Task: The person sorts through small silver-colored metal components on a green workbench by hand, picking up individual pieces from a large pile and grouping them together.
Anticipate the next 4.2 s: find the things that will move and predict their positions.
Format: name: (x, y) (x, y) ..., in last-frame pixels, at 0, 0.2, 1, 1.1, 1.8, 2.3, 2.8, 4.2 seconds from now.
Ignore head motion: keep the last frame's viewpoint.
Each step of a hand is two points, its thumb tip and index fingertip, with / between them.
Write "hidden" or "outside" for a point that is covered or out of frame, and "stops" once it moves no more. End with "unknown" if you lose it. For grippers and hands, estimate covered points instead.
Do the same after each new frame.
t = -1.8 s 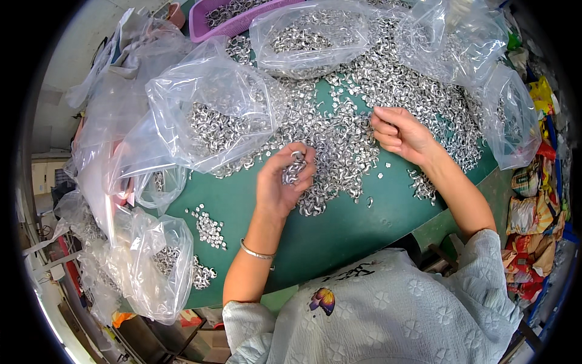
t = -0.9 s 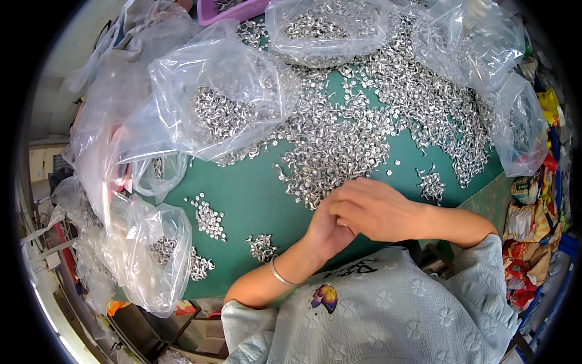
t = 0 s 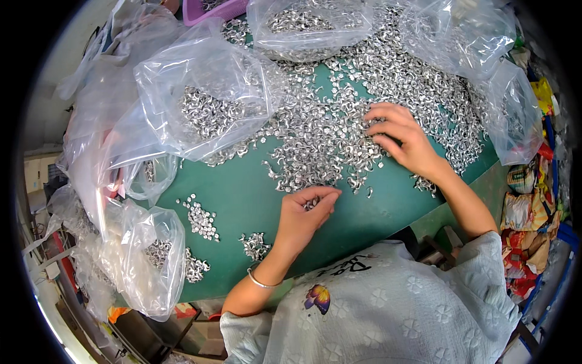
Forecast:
handful of small silver metal pieces: (311, 204) hidden hidden hidden (300, 176) (300, 175) hidden (358, 166)
small bunch of silver metal pieces: hidden hidden (382, 147) (387, 144) (382, 145) (374, 146) (367, 148) hidden
left hand: (332, 195)/(335, 190) (344, 173)/(339, 164) (328, 172)/(322, 164) (326, 172)/(321, 164) (301, 155)/(308, 156) (313, 164)/(310, 160) (316, 163)/(312, 156) (350, 157)/(355, 134)
right hand: (375, 141)/(374, 134) (385, 158)/(382, 151) (384, 150)/(373, 141) (369, 154)/(363, 145) (363, 138)/(363, 145) (343, 170)/(340, 163) (366, 140)/(348, 137) (359, 143)/(338, 137)

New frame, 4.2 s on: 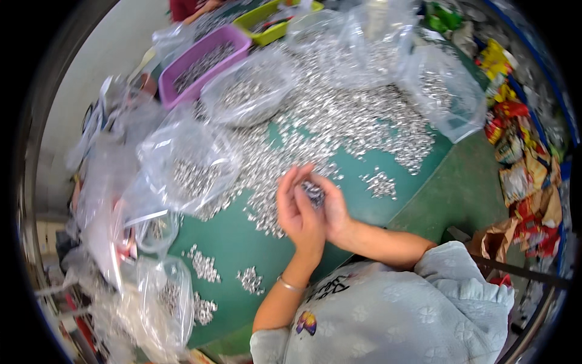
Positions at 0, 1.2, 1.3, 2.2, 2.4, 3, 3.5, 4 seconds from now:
left hand: (298, 186)/(298, 167) (295, 177)/(280, 157) (295, 180)/(282, 159) (279, 178)/(274, 158) (265, 150)/(255, 133) (288, 168)/(281, 147) (286, 179)/(274, 156) (287, 195)/(273, 171)
right hand: (312, 174)/(295, 174) (326, 177)/(321, 142) (318, 181)/(314, 146) (296, 163)/(290, 147) (302, 106)/(301, 86) (294, 117)/(298, 91) (299, 115)/(299, 91) (293, 154)/(292, 134)

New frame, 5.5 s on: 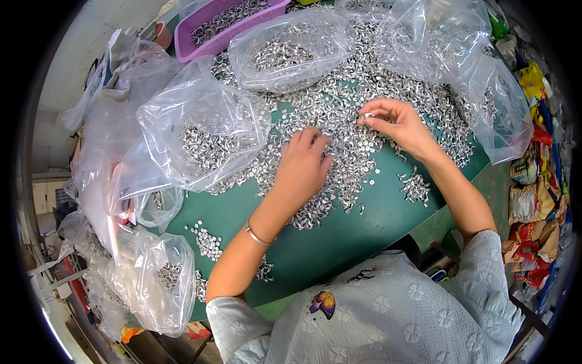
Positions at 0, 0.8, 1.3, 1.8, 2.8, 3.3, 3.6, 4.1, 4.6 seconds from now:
small bunch of silver metal pieces: (367, 116) hidden hidden hidden hidden hidden hidden (341, 169) (348, 173)
small curved silver metal piece: hidden hidden hidden hidden (305, 167) (309, 166) (313, 175) (312, 180) (324, 191)
left hand: (327, 158)/(327, 140) (301, 158)/(302, 147) (289, 162)/(296, 153) (286, 168)/(292, 158) (304, 179)/(296, 163) (309, 172)/(309, 160) (309, 178)/(310, 164) (307, 184)/(305, 168) (315, 199)/(318, 189)
right hand: (369, 118)/(360, 111) (366, 128)/(368, 127) (343, 132)/(339, 127) (328, 140)/(332, 139) (311, 169)/(314, 163) (314, 168)/(313, 163) (318, 176)/(315, 167) (316, 179)/(316, 178) (329, 198)/(333, 195)

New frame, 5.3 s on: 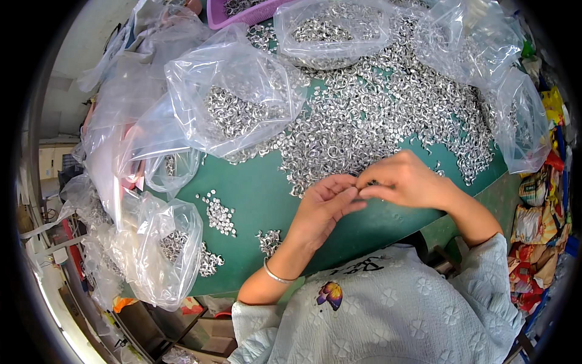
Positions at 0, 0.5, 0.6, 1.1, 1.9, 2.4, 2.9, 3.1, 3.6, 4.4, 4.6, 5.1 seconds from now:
left hand: (348, 189)/(355, 176) (303, 135)/(300, 126) (304, 134)/(300, 126) (310, 164)/(305, 152) (326, 158)/(329, 141) (348, 155)/(351, 136) (355, 140)/(355, 127) (351, 144)/(350, 132) (360, 103)/(352, 90) (344, 105)/(339, 88) (336, 110)/(332, 94) (338, 100)/(338, 97)
right hand: (366, 190)/(365, 184) (343, 112)/(338, 104) (346, 114)/(340, 107) (351, 165)/(344, 149) (386, 154)/(377, 147) (390, 126)/(392, 123) (382, 129)/(388, 125) (398, 116)/(400, 119) (376, 89)/(383, 91) (371, 108)/(371, 102) (387, 113)/(385, 107) (406, 125)/(401, 120)

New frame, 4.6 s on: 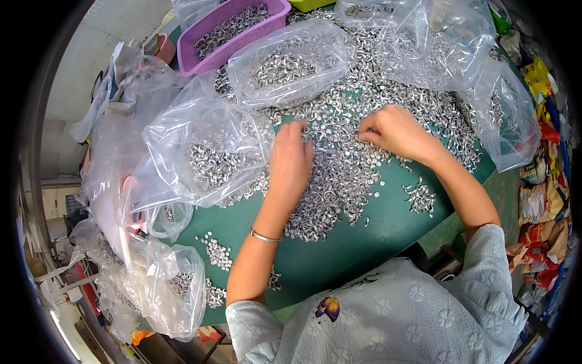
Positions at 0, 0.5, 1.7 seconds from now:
left hand: (311, 142)/(304, 128) (310, 133)/(310, 129) (314, 226)/(317, 201)
right hand: (361, 136)/(359, 130) (382, 146)/(376, 141) (354, 162)/(356, 159)

